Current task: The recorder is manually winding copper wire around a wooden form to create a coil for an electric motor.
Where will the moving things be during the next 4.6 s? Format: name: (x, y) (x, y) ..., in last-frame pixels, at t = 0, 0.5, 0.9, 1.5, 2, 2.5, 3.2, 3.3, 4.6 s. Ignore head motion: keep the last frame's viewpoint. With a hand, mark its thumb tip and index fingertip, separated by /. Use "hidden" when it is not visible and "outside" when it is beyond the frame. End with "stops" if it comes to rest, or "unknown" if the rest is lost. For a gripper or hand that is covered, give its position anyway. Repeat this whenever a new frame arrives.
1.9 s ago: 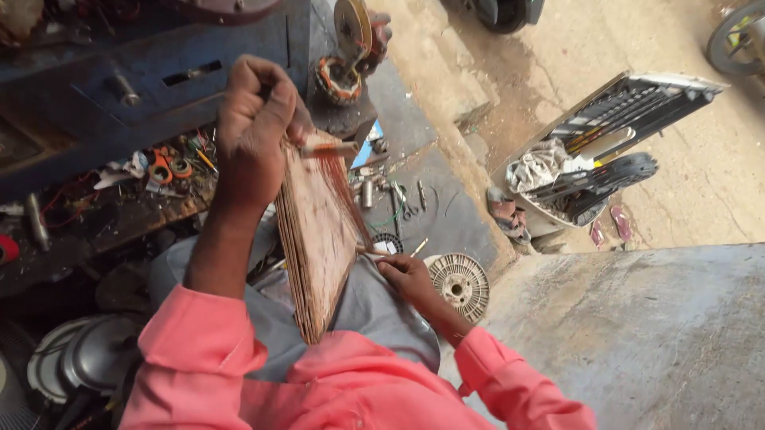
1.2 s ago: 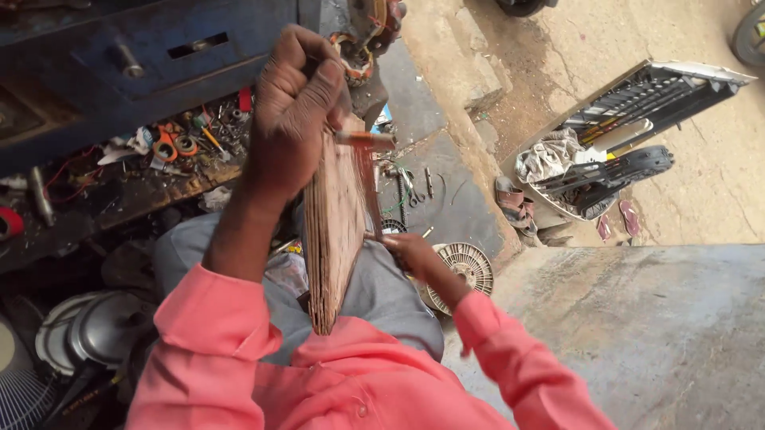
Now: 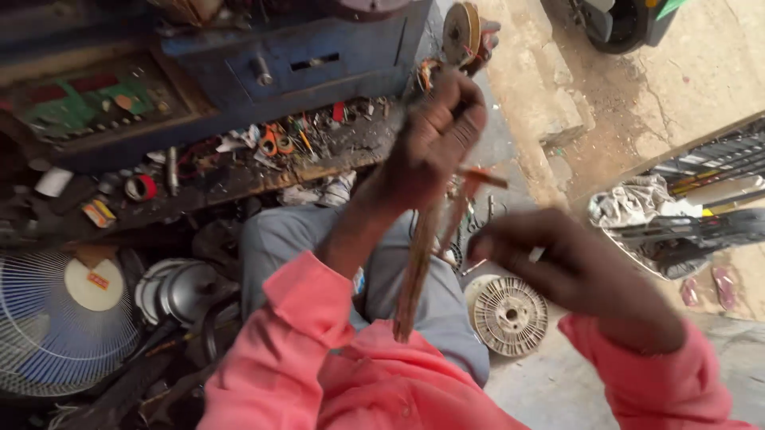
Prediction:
wooden winding board with pegs: (422, 245) (412, 221) (422, 246) (422, 235) (402, 221) (409, 219) (407, 232) (399, 221) (400, 223)
copper wire coil: (459, 209) (449, 185) (459, 213) (457, 207) (420, 197) (412, 198) (431, 203) (430, 195) (434, 201)
left hand: (482, 113)/(475, 117) (445, 76)/(446, 82) (484, 122)/(479, 125) (451, 111)/(447, 111) (409, 97)/(402, 104) (416, 100)/(412, 103) (441, 97)/(434, 104) (427, 84)/(422, 94) (433, 91)/(430, 100)
right hand: (493, 250)/(481, 254) (445, 275)/(440, 272) (500, 132)/(503, 134) (453, 208)/(446, 202) (407, 312)/(401, 303) (426, 236)/(437, 247) (447, 185)/(449, 188) (438, 250)/(436, 248) (456, 217)/(457, 228)

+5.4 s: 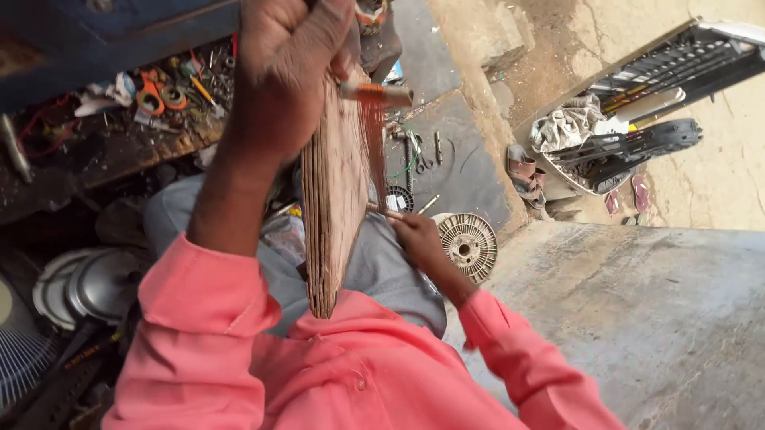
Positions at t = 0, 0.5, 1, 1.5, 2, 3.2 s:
wooden winding board with pegs: (335, 185) (357, 200) (363, 204) (337, 185) (339, 207) (357, 227)
copper wire coil: (374, 143) (383, 159) (406, 160) (375, 138) (386, 156) (408, 167)
left hand: outside/(350, 34) (386, 23)/(387, 43) (413, 29)/(407, 58) (353, 17)/(353, 60) (373, 31)/(375, 59) (434, 50)/(424, 82)
right hand: (390, 223)/(386, 215) (417, 128)/(412, 132) (450, 182)/(441, 182) (392, 273)/(387, 267) (406, 215)/(393, 207) (462, 70)/(455, 73)

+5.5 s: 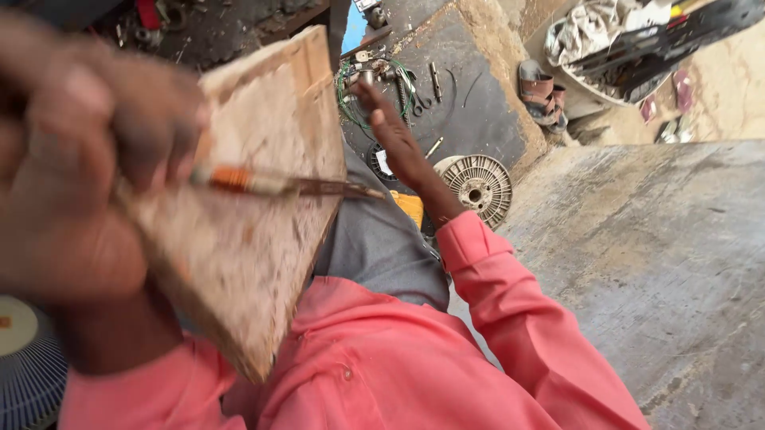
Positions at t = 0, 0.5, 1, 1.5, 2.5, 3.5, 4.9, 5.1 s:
wooden winding board with pegs: (245, 209) (215, 213) (287, 199) (262, 216) (276, 206) (272, 244) (281, 242) (267, 237)
copper wire coil: (281, 185) (234, 222) (322, 140) (326, 126) (323, 137) (330, 170) (329, 167) (343, 134)
left hand: outside/(153, 73) (10, 213)/(42, 238) outside outside outside/(238, 23) outside/(264, 7) outside/(283, 36) outside/(256, 45)
right hand: (378, 116)/(368, 82) (397, 151)/(391, 158) (383, 277)/(372, 268) (382, 164)/(382, 159) (372, 278)/(356, 270) (370, 79)/(359, 79) (382, 116)/(368, 112) (396, 112)/(394, 119)

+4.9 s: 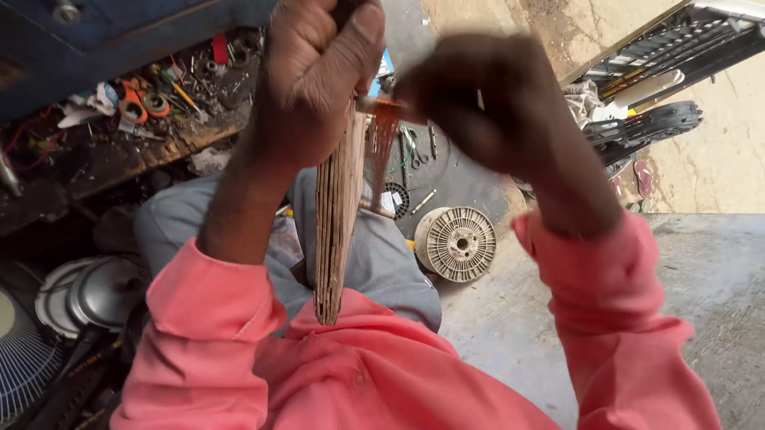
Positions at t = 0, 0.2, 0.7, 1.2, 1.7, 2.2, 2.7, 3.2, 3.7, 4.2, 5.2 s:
wooden winding board with pegs: (339, 201) (327, 197) (321, 191) (334, 191) (319, 177) (329, 202) (337, 204) (321, 185) (340, 217) (328, 215) (312, 203)
copper wire coil: (382, 149) (378, 145) (367, 145) (376, 144) (370, 128) (373, 156) (384, 156) (370, 133) (381, 167) (379, 160) (370, 151)
left hand: (372, 9)/(374, 46) (355, 7)/(353, 51) (318, 12)/(324, 67) (356, 1)/(355, 28) (321, 7)/(328, 42) (357, 18)/(352, 40) (385, 24)/(385, 38) (328, 3)/(336, 55) (373, 42)/(365, 57) (363, 48)/(358, 58) (326, 13)/(333, 49)
right hand: (425, 119)/(414, 116) (414, 143)/(411, 149) (398, 196)/(394, 202) (402, 237)/(392, 235) (396, 232)/(391, 228) (404, 128)/(410, 136) (419, 143)/(411, 146) (390, 253)/(388, 247) (435, 135)/(428, 140) (399, 141)/(405, 148) (389, 208)/(388, 219)

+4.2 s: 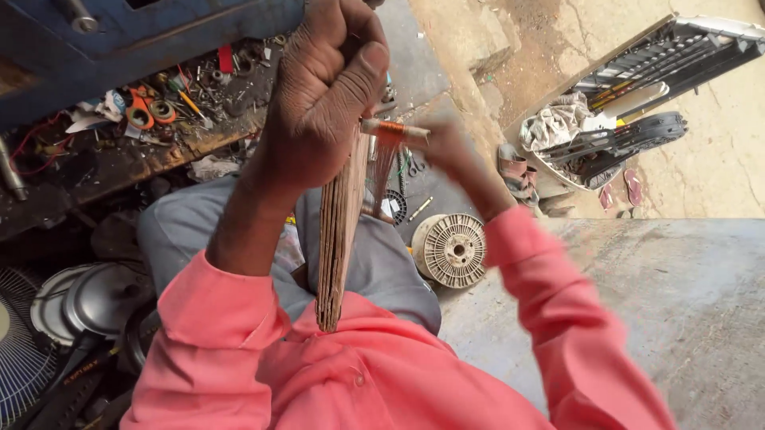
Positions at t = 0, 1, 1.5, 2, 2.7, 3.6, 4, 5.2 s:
wooden winding board with pegs: (342, 213) (325, 202) (323, 199) (337, 200) (326, 198) (343, 221) (319, 188) (342, 220)
copper wire coil: (385, 165) (375, 157) (369, 150) (376, 152) (358, 156) (376, 174) (351, 144) (372, 177)
left hand: (378, 54)/(373, 64) (344, 22)/(349, 55) (327, 13)/(336, 63) (356, 15)/(352, 25) (318, 22)/(315, 28) (365, 67)/(363, 71) (293, 6)/(291, 12) (357, 70)/(354, 70)
right hand: (402, 149)/(407, 155) (391, 215)/(390, 226) (392, 207)/(396, 210) (383, 265)/(376, 259) (397, 204)/(394, 208) (405, 102)/(402, 105) (370, 278)/(366, 273) (395, 135)/(392, 141)

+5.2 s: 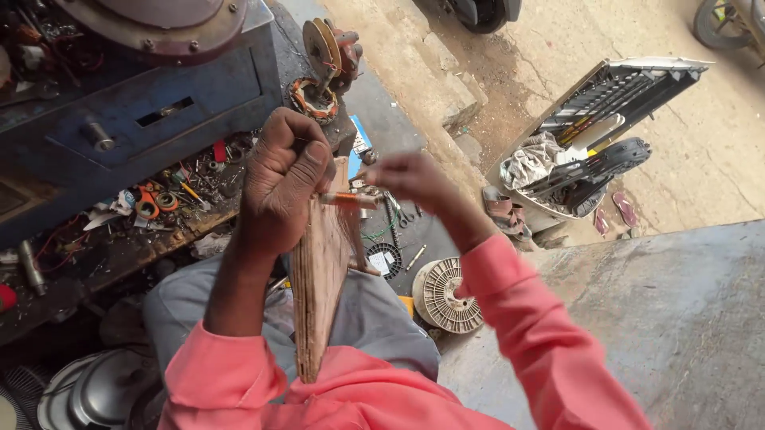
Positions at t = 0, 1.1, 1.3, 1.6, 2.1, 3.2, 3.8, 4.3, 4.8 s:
copper wire coil: (353, 229) (339, 226) (349, 225) (346, 229) (357, 218) (334, 225) (351, 233) (343, 219) (330, 225)
left hand: (320, 145)/(317, 145) (287, 138)/(284, 144) (312, 138)/(308, 140) (311, 145)/(307, 149) (328, 136)/(327, 139) (293, 144)/(291, 147) (313, 153)/(311, 154) (292, 121)/(291, 124) (281, 133)/(281, 137)
right hand: (373, 191)/(371, 196) (375, 294)/(369, 287) (374, 340)/(359, 330) (371, 179)/(369, 178) (380, 329)/(370, 327) (369, 236)/(370, 234) (360, 169)/(363, 169) (365, 328)/(359, 323) (365, 262)/(365, 258)

